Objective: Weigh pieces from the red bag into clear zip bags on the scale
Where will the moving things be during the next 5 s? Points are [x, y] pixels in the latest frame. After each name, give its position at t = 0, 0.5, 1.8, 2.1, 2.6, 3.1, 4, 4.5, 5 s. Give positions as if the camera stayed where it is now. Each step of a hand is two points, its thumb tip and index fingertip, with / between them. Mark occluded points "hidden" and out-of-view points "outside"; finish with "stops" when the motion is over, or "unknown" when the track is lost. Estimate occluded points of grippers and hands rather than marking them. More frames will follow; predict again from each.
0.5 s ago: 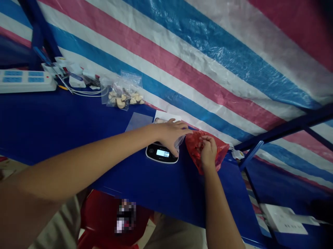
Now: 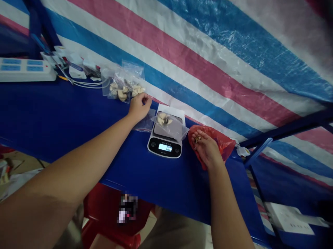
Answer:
red plastic bag: [214, 144] [214, 144] [214, 144] [214, 144] [210, 145] [206, 144] stops
handful of dried pieces: [197, 138] [196, 139] [191, 137] [175, 133] stops
pale dried slice: hidden hidden hidden hidden hidden hidden [204, 149] [190, 137] [182, 132]
right hand: [196, 139]/[199, 132] [195, 134]/[199, 132] [193, 141]/[197, 139] [196, 132]/[199, 132] [218, 148]/[216, 140] [197, 144]/[196, 137] [206, 148]/[205, 147] [190, 139]/[195, 138] [183, 132]/[187, 132]

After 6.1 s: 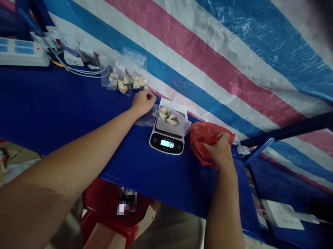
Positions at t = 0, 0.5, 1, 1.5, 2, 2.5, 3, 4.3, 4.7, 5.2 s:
dark dried piece: hidden hidden hidden [200, 133] [192, 136] [177, 127] stops
right hand: [203, 143]/[215, 135] [199, 144]/[197, 143] [204, 139]/[200, 137] [201, 134]/[202, 135] [195, 135]/[195, 136] [188, 130]/[188, 131] [198, 129]/[198, 131] [200, 128]/[202, 131] [199, 128]/[201, 130] [190, 126]/[188, 124]

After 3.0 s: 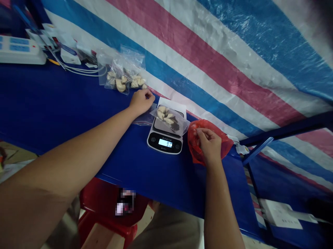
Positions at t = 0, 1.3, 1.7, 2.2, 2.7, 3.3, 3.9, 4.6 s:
clear zip bag: [170, 119] [170, 119] [170, 119] [170, 119] [178, 116] [178, 113] [172, 120] [174, 123]
dark dried piece: [175, 127] [175, 127] [175, 127] [175, 127] [189, 116] hidden hidden hidden
left hand: [153, 98]/[153, 99] [152, 98]/[152, 99] [152, 98]/[153, 99] [152, 98]/[153, 99] [153, 98]/[153, 100] [153, 99]/[153, 100] [153, 98]/[154, 100] [151, 86]/[146, 83]
right hand: [197, 129]/[196, 130] [199, 127]/[200, 131] [197, 127]/[200, 130] [188, 125]/[186, 123] [194, 99]/[188, 98] [193, 95]/[187, 99] [195, 114]/[195, 112] [199, 128]/[203, 135]

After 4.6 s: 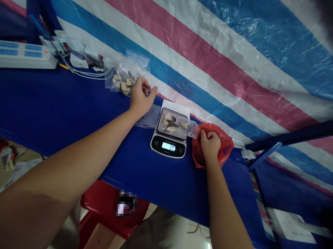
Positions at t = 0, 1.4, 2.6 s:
clear zip bag: [178, 126] hidden [155, 85]
clear zip bag: [148, 118] [148, 118] [186, 127]
right hand: [203, 131]/[208, 139] [207, 137]/[211, 142] [195, 132]/[191, 126]

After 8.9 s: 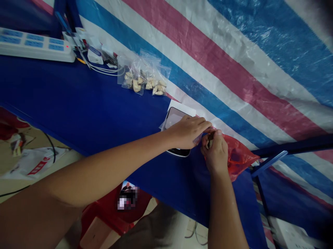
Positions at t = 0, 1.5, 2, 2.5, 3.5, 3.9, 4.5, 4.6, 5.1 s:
handful of dried pieces: [210, 142] [206, 141] [207, 142] [208, 140] [214, 145] [211, 143] [215, 136] [214, 135] [215, 132]
left hand: [199, 137]/[209, 130] [200, 137]/[211, 131] [197, 135]/[208, 127] [197, 134]/[210, 126] [199, 136]/[212, 127] [198, 137]/[212, 129] [197, 136]/[212, 127] [197, 137]/[212, 126] [199, 136]/[214, 125]
right hand: [220, 129]/[204, 134] [206, 132]/[201, 136] [206, 132]/[202, 128] [201, 134]/[201, 135] [215, 138]/[215, 138] [212, 146]/[214, 136] [205, 134]/[214, 126] [204, 134]/[213, 126] [208, 132]/[214, 127]

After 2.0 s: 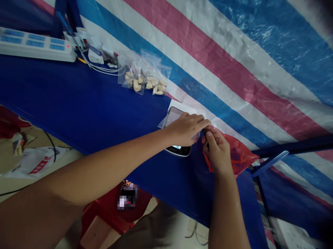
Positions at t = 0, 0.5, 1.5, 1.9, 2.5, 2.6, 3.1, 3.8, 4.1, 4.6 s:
clear zip bag: [178, 124] [178, 124] [179, 124] [179, 124] [179, 124] [179, 124] [179, 124] [182, 126] [191, 101] [192, 103]
handful of dried pieces: [207, 141] [208, 140] [214, 145] [211, 143] [215, 136] [214, 135] [216, 132] [220, 134] [215, 139] [212, 135]
left hand: [198, 134]/[209, 127] [198, 134]/[210, 126] [199, 136]/[213, 127] [199, 137]/[213, 129] [198, 136]/[212, 127] [198, 136]/[213, 126] [200, 135]/[215, 125] [199, 133]/[214, 121] [195, 103]/[207, 77] [189, 110]/[206, 91]
right hand: [206, 131]/[203, 128] [202, 133]/[201, 134] [215, 137]/[215, 137] [212, 146]/[214, 136] [206, 134]/[214, 125] [205, 134]/[214, 125] [209, 131]/[214, 126] [215, 128]/[208, 130] [221, 128]/[209, 130] [214, 130]/[211, 132]

